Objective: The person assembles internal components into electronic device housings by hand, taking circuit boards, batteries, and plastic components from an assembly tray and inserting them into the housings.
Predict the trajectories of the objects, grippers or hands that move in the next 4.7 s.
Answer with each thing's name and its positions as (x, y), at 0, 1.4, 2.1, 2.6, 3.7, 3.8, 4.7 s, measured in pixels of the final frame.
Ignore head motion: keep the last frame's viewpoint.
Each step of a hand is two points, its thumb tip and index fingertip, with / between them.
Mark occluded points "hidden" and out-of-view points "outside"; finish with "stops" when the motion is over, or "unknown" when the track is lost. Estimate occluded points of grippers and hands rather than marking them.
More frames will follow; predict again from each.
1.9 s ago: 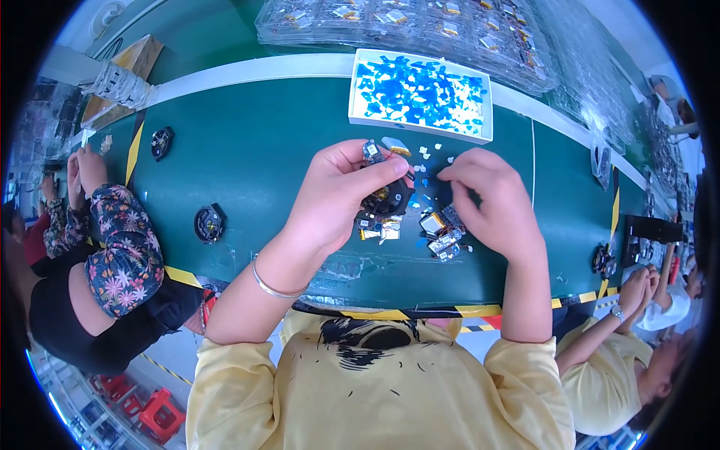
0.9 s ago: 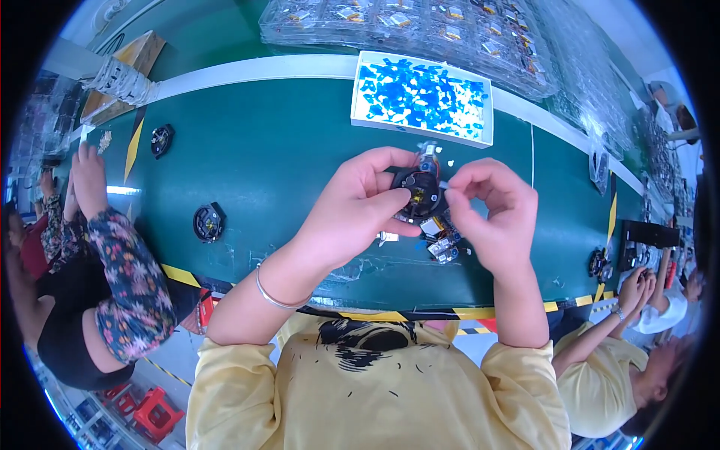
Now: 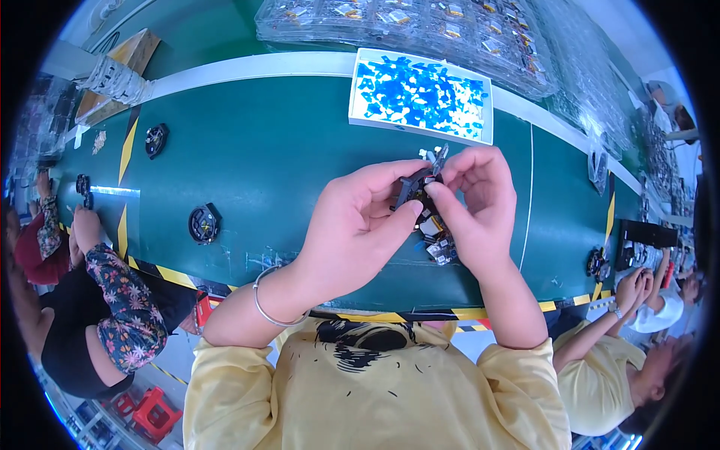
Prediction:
round black housing with circuit board: (416, 191) (583, 219) stops
circuit board with battery: hidden (367, 217) (358, 215) (406, 221) (416, 214) (417, 216) (411, 194)
left hand: (415, 209)/(427, 167) (376, 182)/(373, 163) (356, 220)/(345, 213) (399, 218)/(397, 218) (424, 212)/(431, 208) (426, 208)/(432, 207) (416, 200)/(426, 181)
right hand: (430, 186)/(442, 180) (404, 238)/(395, 219) unknown

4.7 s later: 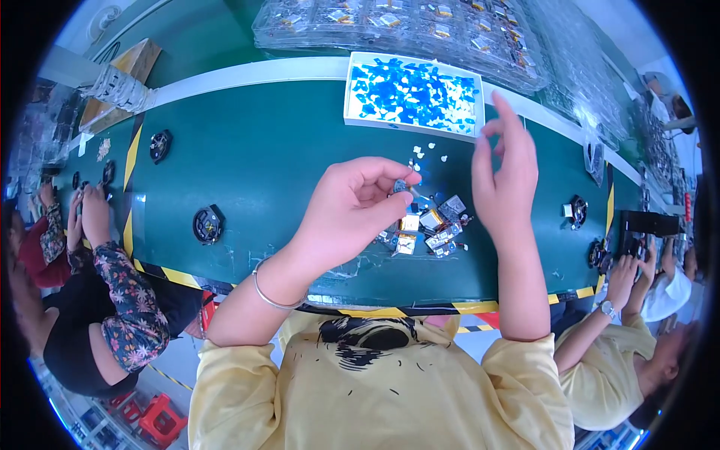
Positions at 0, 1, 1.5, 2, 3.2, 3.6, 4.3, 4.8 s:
round black housing: (208, 224) (303, 203) (414, 180) (412, 188) (408, 179) (400, 172) (401, 199) (397, 196)
circuit board with battery: (402, 189) (443, 174) (463, 192) (464, 204) (445, 172) (441, 154) (412, 175) (398, 157)
left hand: (406, 194)/(415, 176) (302, 203)/(294, 188) (416, 186)/(428, 159) (412, 196)/(425, 164) (407, 183)/(426, 156) (399, 173)/(414, 155) (405, 173)/(411, 183) (412, 172)/(419, 170)
right hand: (481, 143)/(482, 116) (432, 182)/(432, 169) (437, 183)/(450, 176) (436, 193)/(449, 185) (424, 176)/(421, 163) (444, 180)/(433, 165) (434, 193)/(440, 187) (431, 192)/(432, 185)

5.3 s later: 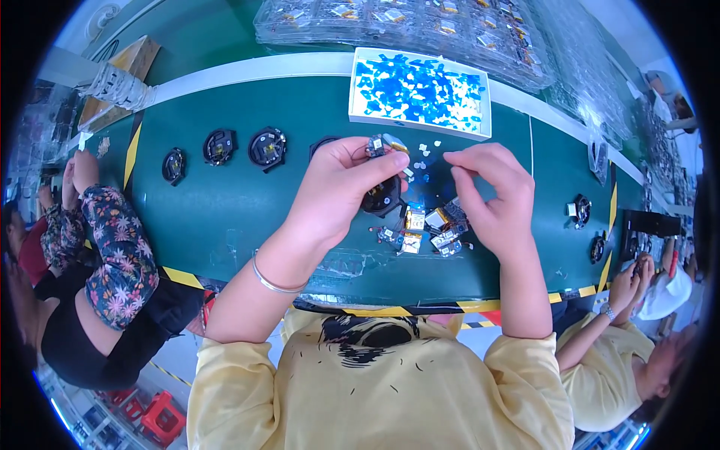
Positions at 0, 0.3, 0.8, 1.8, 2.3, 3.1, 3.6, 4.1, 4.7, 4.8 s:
round black housing: (381, 193) (396, 207) (417, 193) (418, 186) (419, 175) (551, 215) stops
circuit board with battery: (377, 147) (398, 161) (438, 161) (446, 156) (460, 160) (546, 195) stops
circuit board with battery: (390, 236) (390, 236) (390, 236) (390, 236) (390, 236) (423, 205) (422, 211) (414, 206) (421, 198) (418, 188)
left hand: (402, 158)/(406, 156) (420, 172)/(424, 172) (415, 188)/(428, 159) (426, 202)/(429, 160) (420, 187)/(433, 153) (409, 204)/(411, 197) (418, 212)/(425, 202) (422, 208)/(431, 204) (414, 190)/(428, 191) (404, 178)/(421, 178)
right hand: (455, 179)/(448, 165) (434, 197)/(438, 187) (443, 189)/(449, 180) (440, 185)/(442, 179) (446, 174)/(448, 162) (420, 214)/(422, 182) (446, 204)/(439, 193) (441, 186)/(443, 174) (462, 164)/(462, 123) (418, 218)/(408, 176)

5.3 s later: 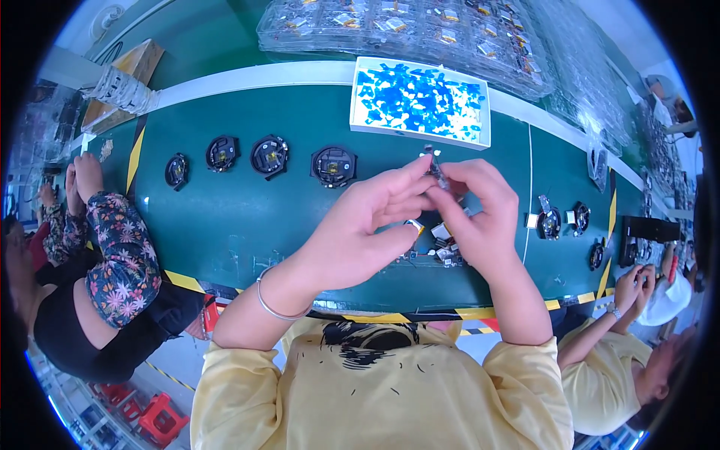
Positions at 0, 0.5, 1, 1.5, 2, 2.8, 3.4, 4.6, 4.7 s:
round black housing: (334, 166) (361, 178) (407, 182) (413, 198) (402, 199) (431, 194) (424, 190) (417, 208) (416, 208)
circuit board with battery: (438, 174) (470, 170) (467, 196) (464, 224) (458, 219) (470, 179) (459, 167) (450, 191) (450, 190)
left hand: (416, 224)/(430, 163) (350, 183)/(344, 161) (411, 190)/(419, 165) (421, 203)/(426, 170) (409, 189)/(411, 187) (425, 212)/(442, 171) (414, 194)/(434, 161) (413, 192)/(430, 184) (412, 192)/(429, 184)
right hand: (433, 194)/(441, 172) (466, 177)/(462, 159) (450, 196)/(453, 182) (440, 207)/(444, 194) (428, 210)/(439, 195) (443, 191)/(439, 172) (451, 193)/(450, 161) (473, 206)/(472, 190) (473, 207)/(472, 190)

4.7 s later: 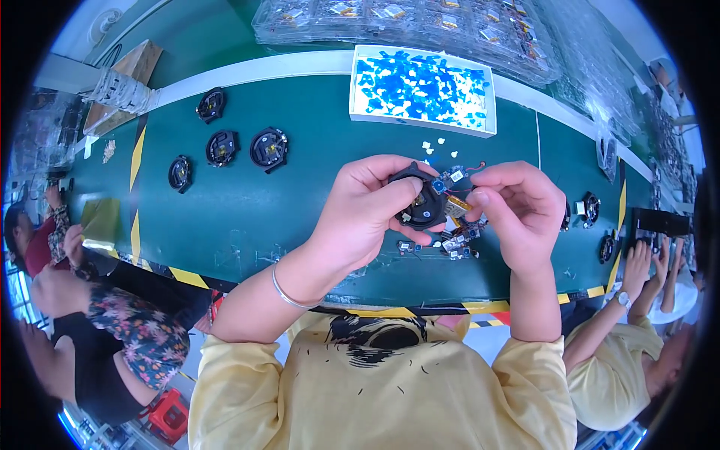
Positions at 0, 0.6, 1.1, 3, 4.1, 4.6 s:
round black housing: (417, 199) (413, 217) (410, 214) (419, 209) (422, 188) (509, 176)
circuit board with battery: (452, 179) (419, 170) (407, 165) (445, 179) (460, 182) (494, 150)
left hand: (413, 182)/(431, 173) (427, 187)/(437, 187) (427, 183)/(433, 178) (424, 200)/(432, 170) (426, 202)/(436, 166) (411, 207)/(415, 188)
right hand: (478, 196)/(476, 179) (459, 202)/(462, 191) (458, 180)/(461, 173) (450, 201)/(454, 193) (445, 181)/(439, 163) (515, 163)/(512, 152)

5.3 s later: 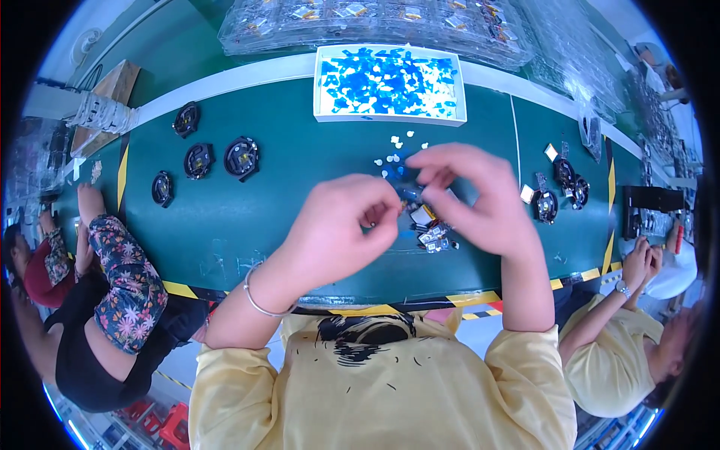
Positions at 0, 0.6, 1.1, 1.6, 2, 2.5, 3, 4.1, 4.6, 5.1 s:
round black housing: (242, 157) (242, 157) (242, 157) (242, 157) (280, 161) (335, 167) (391, 183) (372, 185) (391, 177) (402, 176)
circuit board with battery: (403, 205) (401, 204) (396, 201) (368, 179) (436, 153) (440, 161) (449, 199) (420, 181) (430, 156) (439, 155)
left hand: (386, 219)/(387, 214) (396, 204)/(404, 195) (389, 199)/(393, 190) (366, 170)/(384, 165) (304, 154)/(290, 130) (335, 170)/(331, 151) (386, 186)/(392, 173) (383, 173)/(386, 171) (388, 180)/(397, 145) (400, 197)/(408, 151)
right hand: (439, 189)/(422, 166) (414, 184)/(403, 176) (415, 184)/(413, 176) (447, 138)/(440, 111) (444, 155)/(439, 144) (434, 170)/(429, 156) (423, 189)/(427, 179) (403, 190)/(405, 166) (408, 177)/(408, 155) (412, 175)/(410, 153)

